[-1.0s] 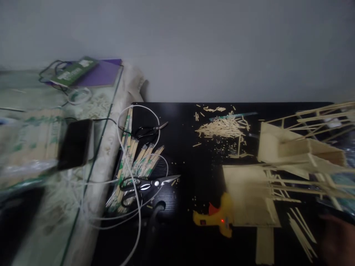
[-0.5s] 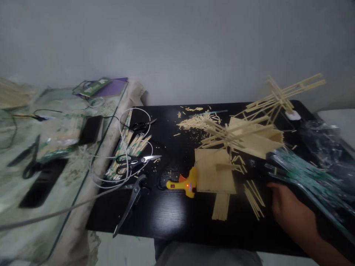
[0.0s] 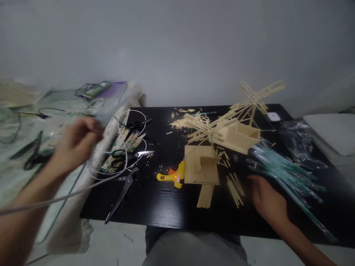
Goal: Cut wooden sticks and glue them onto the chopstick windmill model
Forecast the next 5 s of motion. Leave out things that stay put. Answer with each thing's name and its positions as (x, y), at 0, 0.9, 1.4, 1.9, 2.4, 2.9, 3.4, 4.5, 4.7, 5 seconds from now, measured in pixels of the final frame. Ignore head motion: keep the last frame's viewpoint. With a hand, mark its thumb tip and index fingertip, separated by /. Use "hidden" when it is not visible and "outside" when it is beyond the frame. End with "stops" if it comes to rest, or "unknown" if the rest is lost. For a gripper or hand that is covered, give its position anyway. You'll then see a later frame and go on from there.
yellow hot glue gun: (175, 177) (175, 177) (175, 177) (175, 177) (175, 177) (178, 175) (171, 159) (171, 152) (169, 151) (172, 154)
bunch of translucent glue sticks: (111, 105) (151, 134) (156, 134) stops
single long translucent glue stick: hidden hidden (98, 153) (72, 246) (173, 223) (243, 243) (216, 220) (206, 210) (204, 214) (197, 216)
left hand: (106, 131)/(106, 127) (141, 143)/(145, 142) (88, 156)/(88, 153) (75, 259)/outside (159, 221)/(165, 223) (170, 182)/(175, 167) (173, 167)/(169, 160) (172, 160)/(168, 153) (172, 160)/(167, 153) (173, 164)/(171, 157)
right hand: (253, 182)/(248, 178) (256, 181)/(251, 179) (248, 180)/(252, 183) (208, 191)/(211, 202) (187, 231)/(182, 215) (211, 195)/(207, 202) (196, 191)/(195, 200) (189, 182)/(186, 186) (185, 183)/(182, 186) (180, 182)/(181, 187)

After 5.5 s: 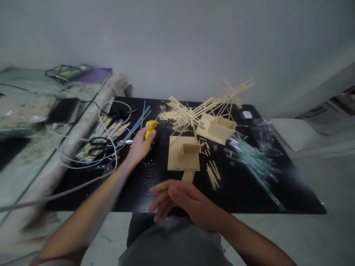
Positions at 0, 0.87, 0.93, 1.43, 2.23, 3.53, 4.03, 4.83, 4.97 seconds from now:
yellow hot glue gun: (153, 139) (148, 135) (150, 137) (159, 152) (161, 156) stops
single long translucent glue stick: (148, 169) (108, 135) (109, 137) (115, 140) (119, 143) (139, 152) (134, 152) (124, 150) (124, 150)
short wooden stick: hidden hidden hidden (196, 184) (199, 166) (188, 160) (185, 161) (183, 158) (183, 157)
right hand: (168, 187)/(152, 194) (187, 192)/(190, 173) (187, 192)/(190, 173) (190, 193)/(194, 172) (200, 170)/(197, 170) (188, 161)/(186, 161) (186, 162)/(183, 159) (189, 161)/(181, 159) (189, 161)/(181, 159)

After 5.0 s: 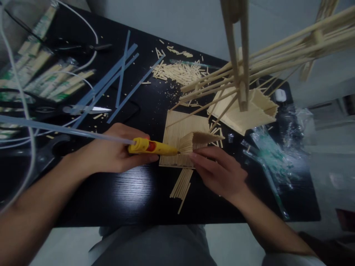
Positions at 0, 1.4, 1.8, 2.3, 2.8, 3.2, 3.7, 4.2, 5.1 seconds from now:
single long translucent glue stick: (62, 129) (67, 132) (67, 134) (69, 130) (71, 131) (67, 130) (66, 129) (64, 131) (64, 124)

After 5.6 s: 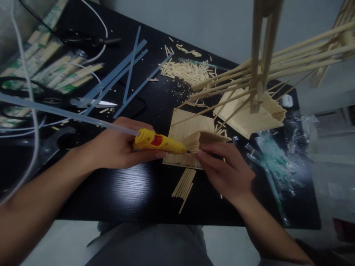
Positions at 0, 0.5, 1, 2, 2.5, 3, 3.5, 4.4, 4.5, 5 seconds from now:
yellow hot glue gun: (158, 142) (157, 141) (158, 147) (159, 147) (162, 153) (164, 160) (157, 149) (156, 145) stops
single long translucent glue stick: (67, 114) (62, 116) (65, 112) (50, 115) (79, 95) hidden (16, 49) (37, 88) (40, 88) (52, 107)
short wooden stick: hidden hidden hidden hidden hidden hidden hidden (210, 186) (218, 177) (225, 164)
left hand: (162, 153)/(145, 151) (162, 152)/(144, 151) (161, 156)/(148, 155) (161, 155)/(148, 154) (161, 169)/(161, 156) (163, 177)/(163, 162) (161, 166)/(152, 158) (161, 154)/(147, 149) (161, 154)/(148, 150) (161, 155)/(147, 153)
right hand: (200, 155)/(196, 154) (203, 155)/(196, 154) (200, 152)/(201, 150) (193, 155)/(194, 147) (130, 125)/(130, 118) (110, 145)/(114, 133) (185, 170)/(185, 168) (202, 197)/(211, 184) (209, 188)/(222, 174) (218, 166)/(226, 152)

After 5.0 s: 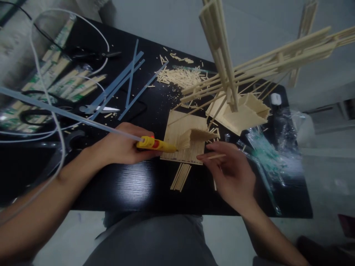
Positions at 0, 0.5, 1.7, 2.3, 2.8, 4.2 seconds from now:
single long translucent glue stick: (69, 115) (83, 122) (95, 125) (91, 125) (89, 124) (81, 120)
short wooden stick: (212, 157) (219, 143) (189, 153) (188, 153) (186, 153) (182, 151)
right hand: (208, 159)/(212, 146) (213, 144)/(220, 141) (189, 155)/(188, 154) (188, 156)/(188, 154) (187, 155)/(186, 153) (186, 158)/(181, 154)

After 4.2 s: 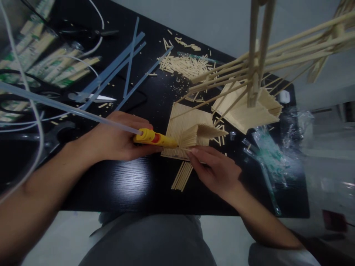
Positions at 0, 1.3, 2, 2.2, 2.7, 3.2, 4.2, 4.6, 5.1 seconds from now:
yellow hot glue gun: (155, 138) (156, 138) (159, 143) (159, 143) (158, 142) (155, 133) (156, 132) stops
single long translucent glue stick: (67, 108) (67, 110) (69, 121) (69, 124) (70, 121) (66, 98) stops
left hand: (160, 147)/(145, 144) (161, 146)/(149, 144) (163, 150)/(149, 147) (164, 150)/(149, 147) (162, 149)/(151, 147) (159, 145)/(146, 139) (162, 144)/(149, 136) (164, 143)/(147, 138) (165, 143)/(146, 138)
right hand: (190, 156)/(184, 152) (195, 147)/(189, 145) (196, 146)/(192, 144) (196, 145)/(191, 143) (196, 146)/(190, 145) (195, 144)/(188, 143) (198, 147)/(190, 146) stops

